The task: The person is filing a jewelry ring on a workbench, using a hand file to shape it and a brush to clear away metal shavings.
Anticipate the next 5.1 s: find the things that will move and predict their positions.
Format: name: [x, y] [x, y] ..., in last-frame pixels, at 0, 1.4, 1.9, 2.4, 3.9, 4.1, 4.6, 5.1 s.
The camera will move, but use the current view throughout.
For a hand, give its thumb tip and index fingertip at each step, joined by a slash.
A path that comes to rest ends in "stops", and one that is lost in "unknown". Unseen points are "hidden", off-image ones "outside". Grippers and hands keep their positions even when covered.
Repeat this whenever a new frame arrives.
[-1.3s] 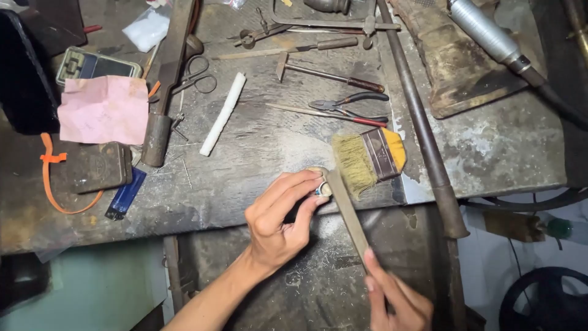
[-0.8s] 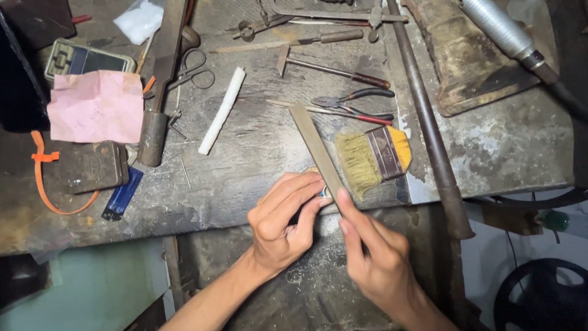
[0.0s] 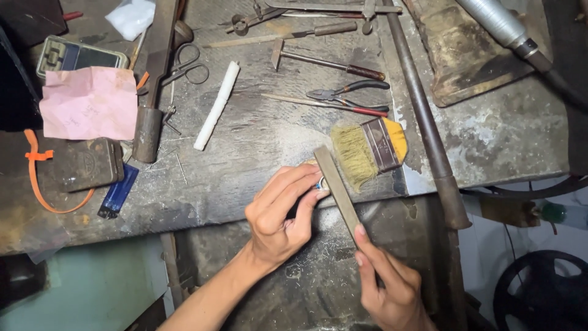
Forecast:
flat metal hand file: [341, 197] [328, 139] [337, 192] [341, 161] [320, 146] [340, 167] [322, 160] [354, 203]
right hand: [360, 254]/[362, 231] [347, 215]/[351, 187] [357, 255]/[360, 228] [362, 233]/[365, 205] [347, 216]/[346, 188] [361, 239]/[364, 211] [346, 230]/[346, 201] [368, 265]/[373, 241]

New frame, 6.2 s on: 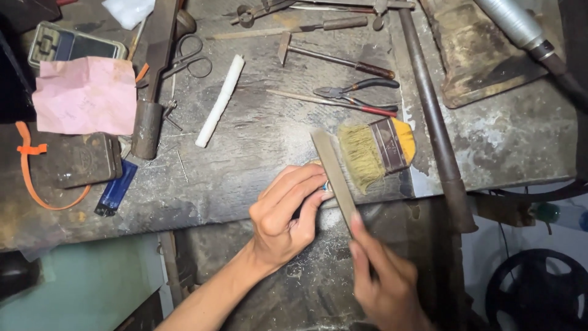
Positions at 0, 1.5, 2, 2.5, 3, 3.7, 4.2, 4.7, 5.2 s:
flat metal hand file: [338, 179] [362, 220] [364, 225] [359, 211] [337, 160] [357, 227] [320, 127] [359, 223] [336, 140]
silver ring with blue stone: [327, 186] [339, 197] [337, 197] hidden hidden [340, 189] [339, 190] [339, 190] [342, 196]
left hand: [324, 187]/[325, 181] [340, 225]/[348, 190] [338, 207]/[351, 200] [336, 202]/[344, 195] [335, 201]/[352, 194] [333, 195]/[352, 186] [337, 195]/[350, 187] [335, 193]/[351, 188] [338, 198]/[355, 187]
right hand: [352, 246]/[356, 220] [371, 274]/[374, 254] [373, 277]/[375, 259] [368, 268]/[372, 247] [349, 230]/[355, 207] [361, 277]/[369, 260] [346, 202]/[344, 179] [368, 271]/[374, 253] [354, 212]/[362, 187]

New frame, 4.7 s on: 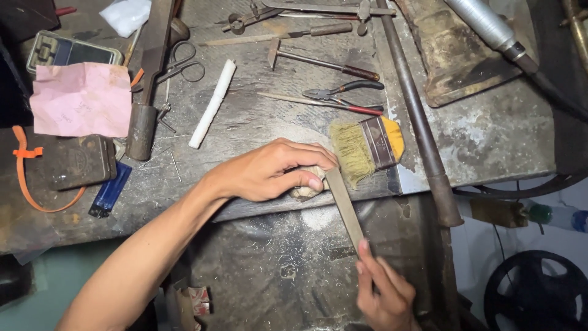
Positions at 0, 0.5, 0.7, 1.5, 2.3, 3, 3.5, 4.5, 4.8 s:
flat metal hand file: [348, 215] [321, 132] [353, 207] [349, 181] [351, 191] [343, 141] [374, 212] [344, 213] [348, 206]
silver ring with blue stone: [325, 180] [328, 186] [330, 184] [329, 185] [329, 186] [326, 182] [331, 190] [353, 190] [353, 190]
left hand: [321, 182]/[337, 179] [324, 187]/[341, 178] [324, 185]/[336, 181] [325, 185]/[337, 181] [325, 187]/[338, 182] [323, 187]/[337, 176] [340, 207]/[342, 187] [331, 190]/[324, 175] [325, 197]/[335, 176]
right hand: [358, 262]/[363, 244] [341, 202]/[347, 176] [359, 258]/[371, 240] [357, 242]/[368, 223] [355, 251]/[367, 229] [355, 214]/[363, 192] [380, 270]/[390, 250] [352, 264]/[357, 245] [359, 258]/[363, 239]

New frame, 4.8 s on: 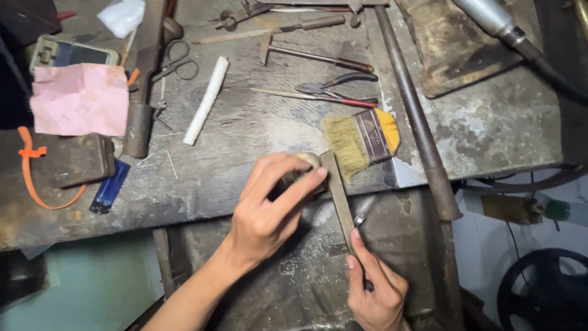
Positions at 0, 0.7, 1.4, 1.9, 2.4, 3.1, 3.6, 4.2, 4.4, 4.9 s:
flat metal hand file: [341, 202] [369, 200] [371, 198] [368, 202] [383, 193] [387, 193] [376, 194] [366, 199] [351, 205] [340, 206]
silver ring with blue stone: [359, 221] [359, 221] outside [314, 245] hidden hidden [310, 215] [306, 184] [304, 181] [310, 180]
left hand: [310, 192]/[320, 171] [316, 304]/[313, 283] [274, 330]/[304, 319] [307, 236]/[322, 225] [323, 260]/[330, 249] outside [317, 229]/[313, 213] [312, 192]/[299, 165] [312, 191]/[300, 165] [319, 188]/[306, 171]
right hand: [352, 255]/[356, 236] [376, 256]/[389, 233] [374, 255]/[388, 232] [371, 257]/[383, 234] [380, 249]/[396, 228] [383, 251]/[398, 230] [375, 250]/[389, 229] [369, 258]/[378, 236] [362, 258]/[368, 237] [347, 259]/[348, 240]

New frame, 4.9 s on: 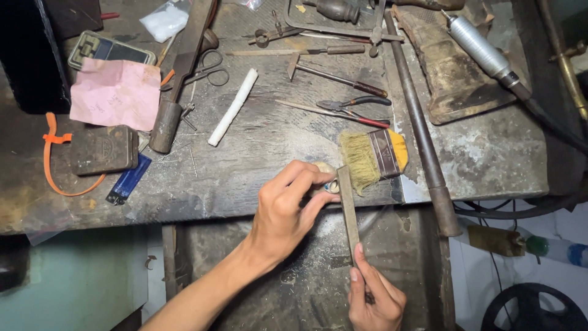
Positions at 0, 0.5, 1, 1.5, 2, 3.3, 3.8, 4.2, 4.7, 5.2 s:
flat metal hand file: [350, 216] [345, 202] [332, 144] [346, 219] [326, 137] [350, 190] [332, 172] [347, 168] [328, 161] [346, 215]
left hand: [339, 195]/[329, 178] [335, 189]/[321, 189] [334, 186]/[326, 185] [335, 188]/[318, 190] [331, 184]/[322, 186] [332, 189]/[319, 189] stops
right hand: [355, 268]/[357, 249] [350, 257]/[354, 238] [342, 210]/[345, 186] [353, 270]/[356, 252] [341, 203]/[344, 178] [355, 251]/[365, 229] [341, 231]/[348, 209] [354, 232]/[362, 212] [340, 223]/[346, 202] [350, 269]/[360, 250]

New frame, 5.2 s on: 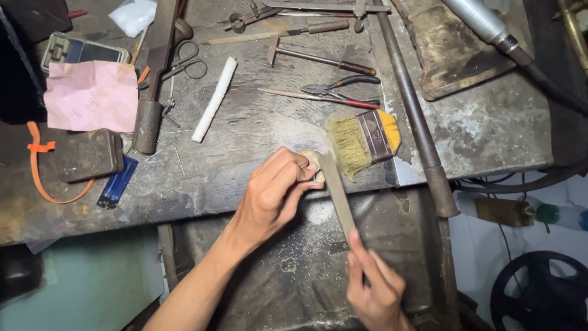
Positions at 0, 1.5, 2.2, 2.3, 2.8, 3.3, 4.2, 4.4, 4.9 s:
flat metal hand file: [341, 202] [330, 139] [313, 134] [312, 132] [337, 199] [344, 180] [346, 195] [341, 214] [332, 152]
right hand: [348, 256]/[357, 237] [344, 206]/[349, 185] [333, 199]/[335, 174] [332, 198]/[335, 172] [346, 248]/[352, 226] [350, 236]/[360, 215] [352, 249]/[361, 228] [349, 260]/[353, 244] [344, 216]/[351, 195]

